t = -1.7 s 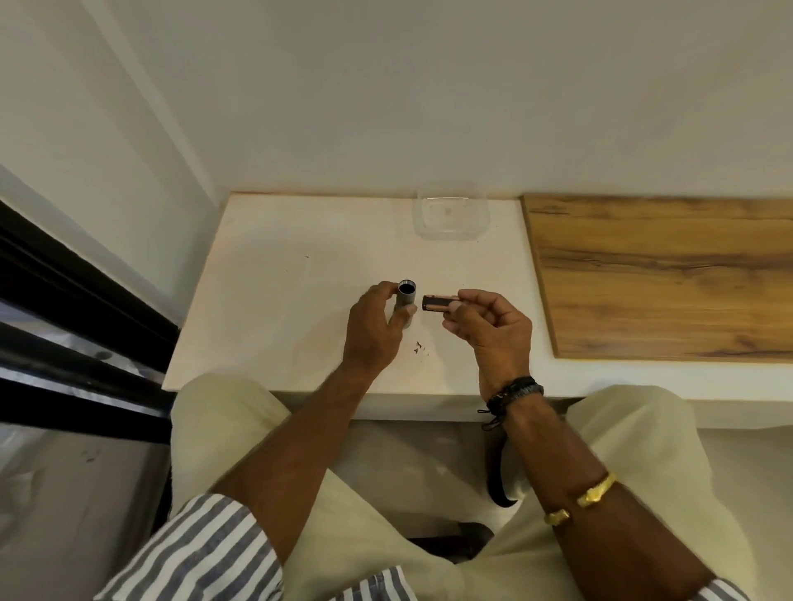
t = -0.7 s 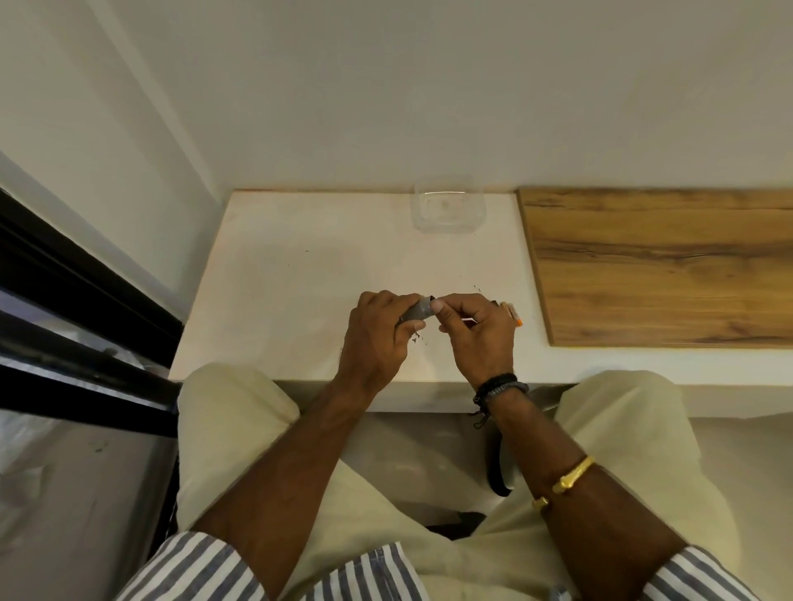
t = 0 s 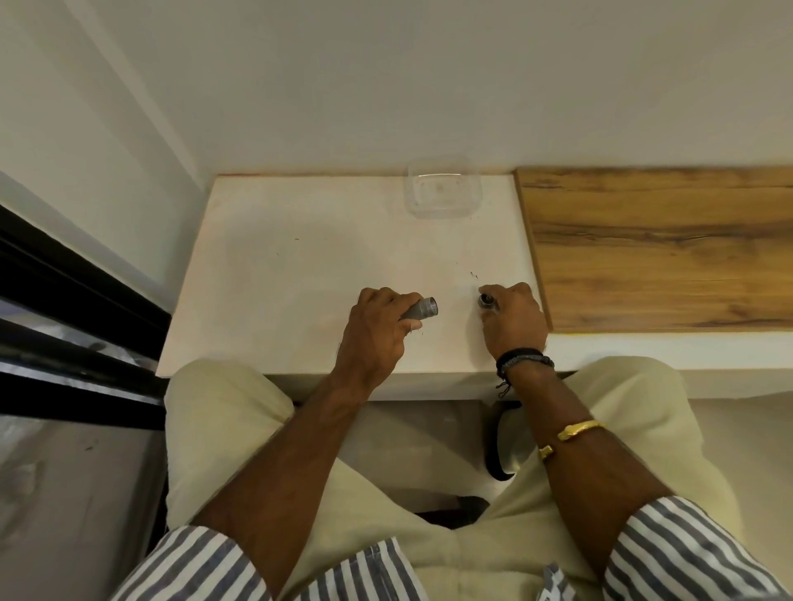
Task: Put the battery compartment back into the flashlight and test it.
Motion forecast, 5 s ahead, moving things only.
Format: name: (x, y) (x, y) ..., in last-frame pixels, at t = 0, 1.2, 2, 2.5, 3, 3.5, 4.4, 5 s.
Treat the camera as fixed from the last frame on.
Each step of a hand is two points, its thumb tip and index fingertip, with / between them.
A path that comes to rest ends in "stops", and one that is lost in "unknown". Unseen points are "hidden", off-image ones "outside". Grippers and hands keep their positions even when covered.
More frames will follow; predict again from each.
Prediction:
silver flashlight tail cap: (487, 300) (437, 293) (433, 304) stops
right hand: (490, 306)/(485, 290) (440, 302)/(446, 298) (437, 312)/(433, 291) (437, 309)/(430, 292) (430, 316)/(430, 291) (430, 317)/(433, 288) (438, 298)/(438, 306) (438, 307)/(435, 299)

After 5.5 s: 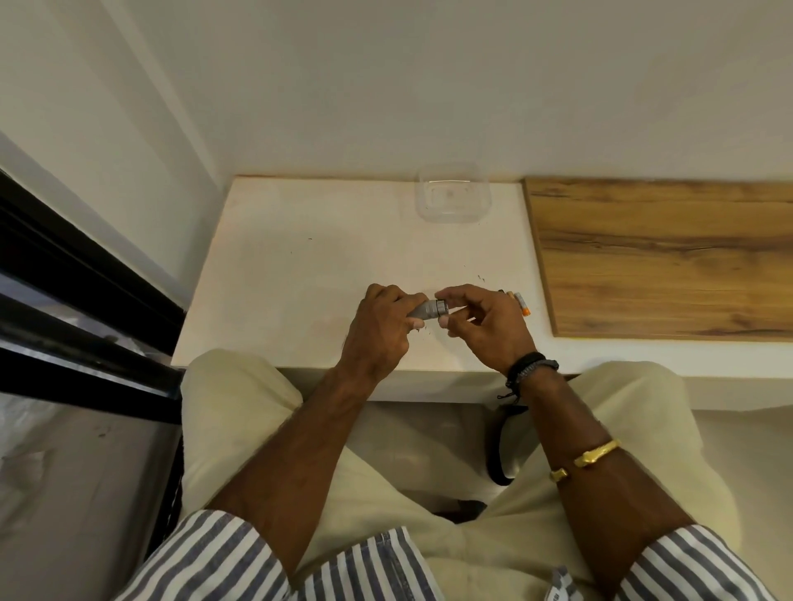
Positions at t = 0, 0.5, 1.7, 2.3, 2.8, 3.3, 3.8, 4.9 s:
silver flashlight: (419, 311) (420, 307) (423, 304) (473, 314) (477, 303) (479, 303) (475, 297) (484, 259)
silver flashlight tail cap: (442, 307) (441, 303) (443, 298) (503, 297) (513, 291) (516, 293) (508, 283) (519, 267)
left hand: (413, 320)/(417, 297) (409, 321)/(418, 296) (413, 316)/(418, 295) (367, 269)/(397, 278) (343, 265)/(387, 275) (342, 266)/(389, 275) (341, 263)/(389, 273) (315, 264)/(360, 265)
right hand: (443, 316)/(440, 293) (436, 316)/(438, 291) (438, 300)/(440, 287) (505, 287)/(487, 290) (512, 286)/(496, 285) (513, 288)/(500, 288) (487, 284)/(488, 274) (483, 260)/(494, 244)

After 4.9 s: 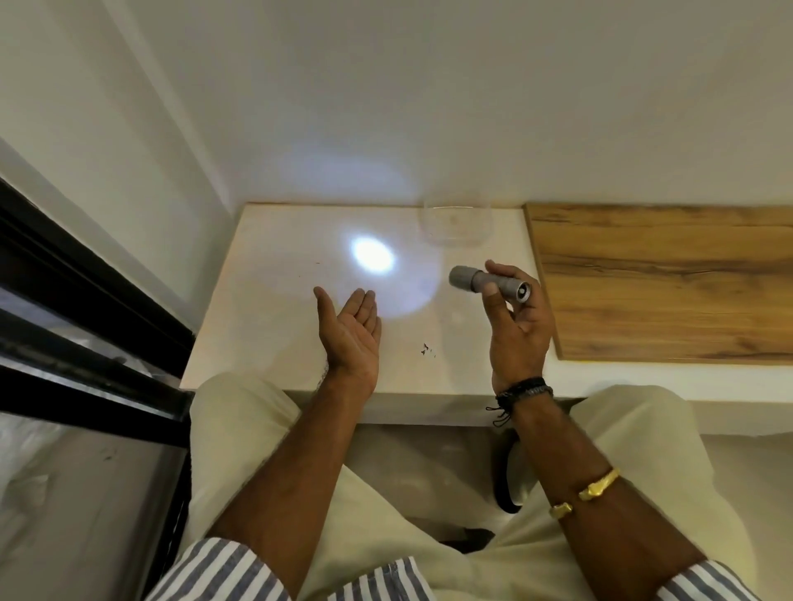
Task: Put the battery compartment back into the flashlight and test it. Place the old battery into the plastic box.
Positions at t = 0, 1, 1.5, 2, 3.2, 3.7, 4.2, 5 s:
silver flashlight: (488, 284) (485, 315) (423, 286) (386, 201) (381, 192) stops
silver flashlight tail cap: (522, 292) (518, 299) (431, 273) (389, 190) (380, 172) stops
left hand: (324, 289)/(367, 289) (358, 292)/(406, 301) (400, 284)/(402, 273) (369, 216)/(376, 201) (368, 211)/(365, 202) (459, 292)/(460, 286) (500, 309)/(508, 298) (508, 328)/(507, 322)
right hand: (487, 285)/(497, 270) (519, 295)/(498, 295) (410, 303)/(418, 271) (383, 215)/(387, 194) (398, 205)/(404, 190) (505, 277)/(503, 266) (508, 333)/(528, 336) (512, 330)/(510, 325)

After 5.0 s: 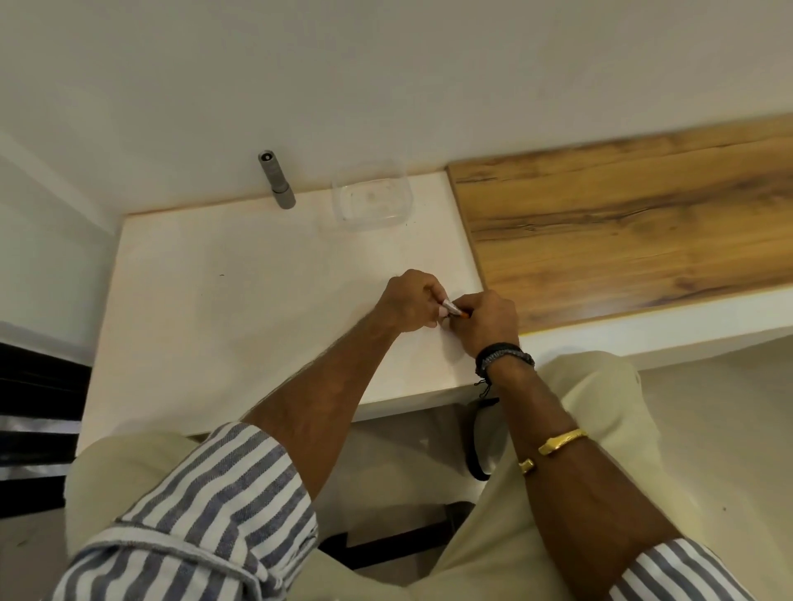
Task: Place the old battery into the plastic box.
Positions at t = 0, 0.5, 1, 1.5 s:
bunch of three old batteries: (452, 309) (420, 289) (373, 206) (360, 192)
left hand: (442, 315)/(441, 307) (409, 287)/(403, 288) (365, 208)/(357, 210) (335, 197)/(329, 193)
right hand: (446, 315)/(444, 310) (413, 298)/(413, 281) (380, 214)/(380, 204) (365, 189)/(362, 181)

